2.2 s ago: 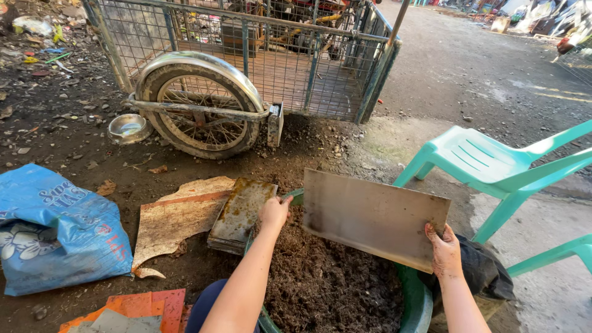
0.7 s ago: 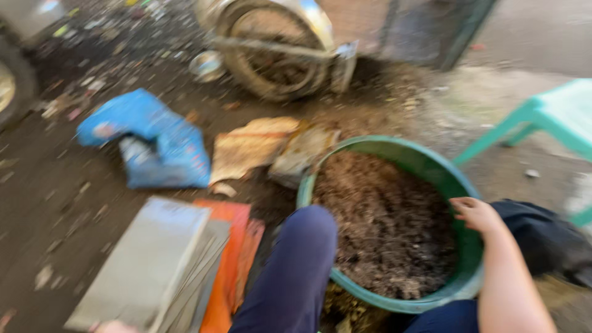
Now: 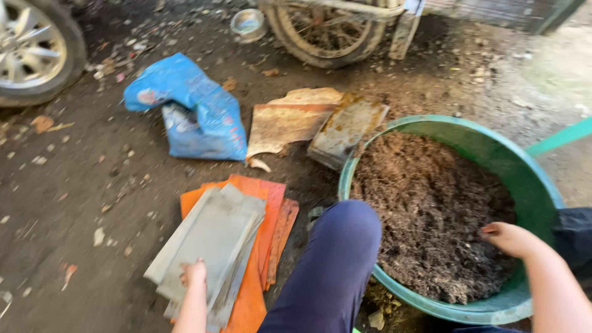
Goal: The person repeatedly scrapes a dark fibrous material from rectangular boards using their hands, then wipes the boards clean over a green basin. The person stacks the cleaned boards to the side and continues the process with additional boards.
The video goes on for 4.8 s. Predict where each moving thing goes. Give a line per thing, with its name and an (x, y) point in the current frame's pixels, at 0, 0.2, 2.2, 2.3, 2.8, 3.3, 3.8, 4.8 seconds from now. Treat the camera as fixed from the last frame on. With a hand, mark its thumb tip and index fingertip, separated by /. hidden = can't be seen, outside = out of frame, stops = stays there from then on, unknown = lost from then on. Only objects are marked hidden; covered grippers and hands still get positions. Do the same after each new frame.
gray rectangular board: (205, 240) (218, 221) hidden hidden (270, 159) (270, 159) (270, 159) hidden
stained beige rectangular board: (349, 129) (349, 129) (346, 130) (346, 131) (347, 131) (348, 131) (348, 126) (370, 117)
left hand: (202, 246)/(176, 253) (261, 189)/(241, 179) (312, 142)/(303, 146) (312, 142)/(303, 148) (318, 152)/(308, 148) (313, 148)/(306, 148) (314, 132)/(304, 142) (311, 112)/(299, 116)
right hand: (468, 234)/(467, 224) (443, 249)/(443, 228) (427, 248)/(438, 234) (429, 247)/(439, 233) (428, 247)/(432, 231) (433, 242)/(434, 227) (432, 257)/(443, 236) (398, 280)/(416, 251)

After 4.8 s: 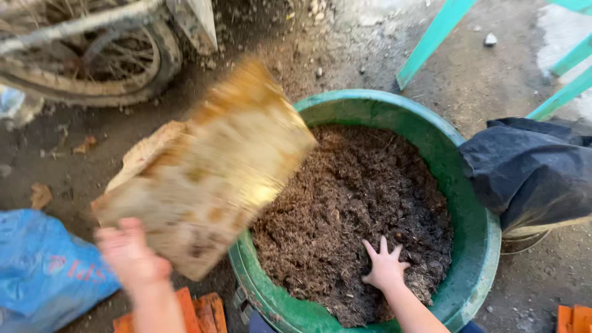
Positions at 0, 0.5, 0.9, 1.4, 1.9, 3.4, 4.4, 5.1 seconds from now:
stained beige rectangular board: (211, 176) (296, 221) (301, 219) (300, 219) (299, 225) (291, 221) (299, 223) (303, 228)
left hand: (133, 215)/(119, 233) (251, 207)/(243, 197) (241, 202)/(253, 195) (249, 217)/(246, 215) (252, 220)/(249, 217) (239, 224)/(249, 219) (242, 235)/(242, 224) (237, 237)/(247, 225)
right hand: (365, 284)/(364, 239) (361, 285)/(364, 243) (359, 246)/(355, 212) (289, 230)/(284, 210) (308, 208)/(304, 198) (329, 225)/(327, 207) (267, 221)/(251, 201) (293, 195)/(297, 177)

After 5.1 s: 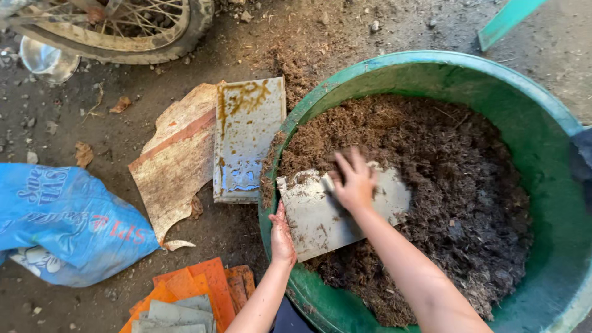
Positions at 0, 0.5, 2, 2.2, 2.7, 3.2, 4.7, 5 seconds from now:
stained beige rectangular board: (340, 209) (344, 206) (345, 203) (342, 205) (342, 202) (340, 207) (330, 196) (332, 195)
left hand: (270, 213)/(280, 199) (269, 214)/(281, 208) (266, 214)/(287, 202) (265, 215)/(283, 201) (266, 215)/(282, 205) (291, 214)/(283, 209) (277, 204)/(280, 198) (280, 203)/(276, 199)
right hand: (331, 173)/(338, 152) (311, 199)/(305, 190) (296, 240)/(297, 227) (345, 221)/(344, 213) (295, 238)/(292, 214) (461, 213)/(432, 194) (428, 204)/(432, 176) (312, 198)/(317, 169)

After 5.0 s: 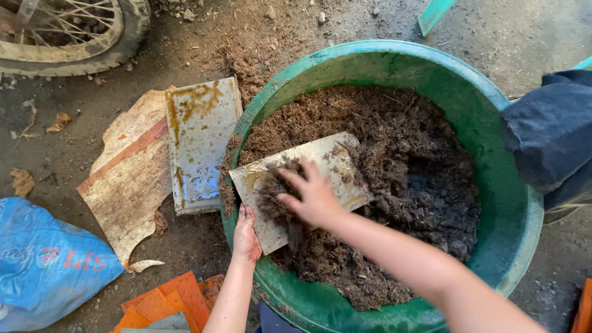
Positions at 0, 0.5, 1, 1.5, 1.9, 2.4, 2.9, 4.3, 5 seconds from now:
stained beige rectangular board: (301, 191) (304, 194) (292, 192) (298, 195) (299, 195) (298, 196) (289, 199) (307, 194) (309, 193)
left hand: (249, 206)/(245, 202) (257, 213)/(245, 205) (246, 214)/(237, 206) (242, 214)/(237, 206) (238, 213)/(234, 203) (239, 214)/(237, 205) (252, 213)/(238, 208) (248, 215)/(250, 206) (253, 216)/(248, 205)
right hand: (277, 197)/(279, 168) (370, 172)/(372, 159) (274, 218)/(275, 196) (390, 147)/(411, 118) (382, 146)/(406, 120) (338, 173)/(339, 144) (326, 146)/(325, 136) (277, 231)/(265, 219) (255, 181)/(241, 171)

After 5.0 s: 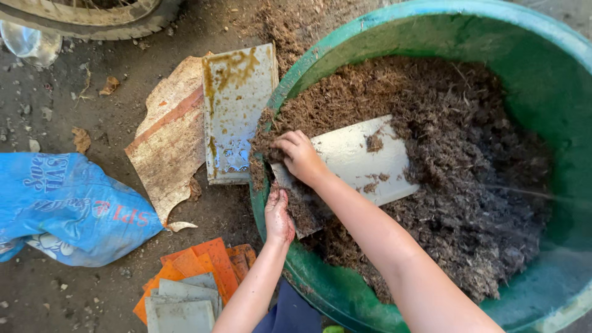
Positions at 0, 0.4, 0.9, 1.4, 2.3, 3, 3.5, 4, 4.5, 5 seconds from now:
stained beige rectangular board: (342, 174) (341, 175) (339, 172) (338, 177) (307, 182) (320, 174) (330, 175) (338, 175) (352, 171) (356, 157)
left hand: (283, 192)/(278, 181) (283, 192)/(278, 182) (268, 187)/(284, 178) (261, 188)/(282, 179) (246, 200)/(234, 190) (272, 189)/(263, 182) (260, 192)/(263, 182) (247, 188)/(273, 177) (254, 188)/(280, 179) (303, 208)/(290, 175)
right hand: (287, 157)/(274, 145) (357, 184)/(342, 189) (289, 217)/(288, 196) (322, 211)/(322, 183) (408, 160)/(398, 133) (353, 177)/(350, 158) (420, 154)/(411, 137) (307, 168)/(310, 140) (315, 231)/(297, 223) (300, 164)/(293, 144)

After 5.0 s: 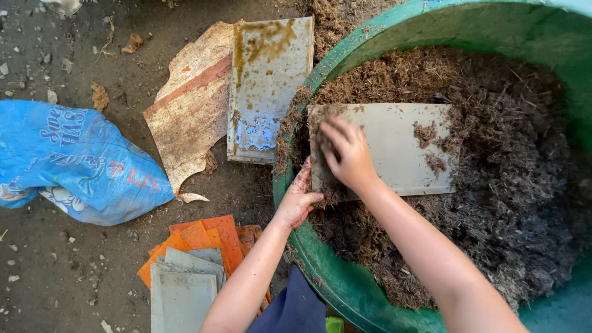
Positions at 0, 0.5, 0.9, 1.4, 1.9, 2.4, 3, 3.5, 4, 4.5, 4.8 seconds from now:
stained beige rectangular board: (381, 152) (381, 151) (387, 154) (377, 153) (365, 160) (361, 160) (402, 159) (376, 180) (383, 208) (354, 203) (333, 155)
left hand: (318, 197)/(309, 161) (318, 197)/(312, 162) (319, 198)/(313, 166) (284, 170)/(312, 160) (298, 178)/(305, 163) (313, 179)/(307, 157) (368, 143)/(370, 125) (350, 164)/(343, 136) (337, 195)/(336, 178) (261, 215)/(263, 204) (227, 158)/(222, 161)
right hand: (324, 151)/(321, 129) (328, 103)/(322, 86) (340, 121)/(331, 105) (326, 161)/(335, 138) (434, 156)/(472, 146) (429, 125)/(433, 101) (389, 240)/(425, 210) (381, 182)/(408, 160) (463, 169)/(478, 157) (510, 177)/(499, 156) (476, 176)/(463, 166)

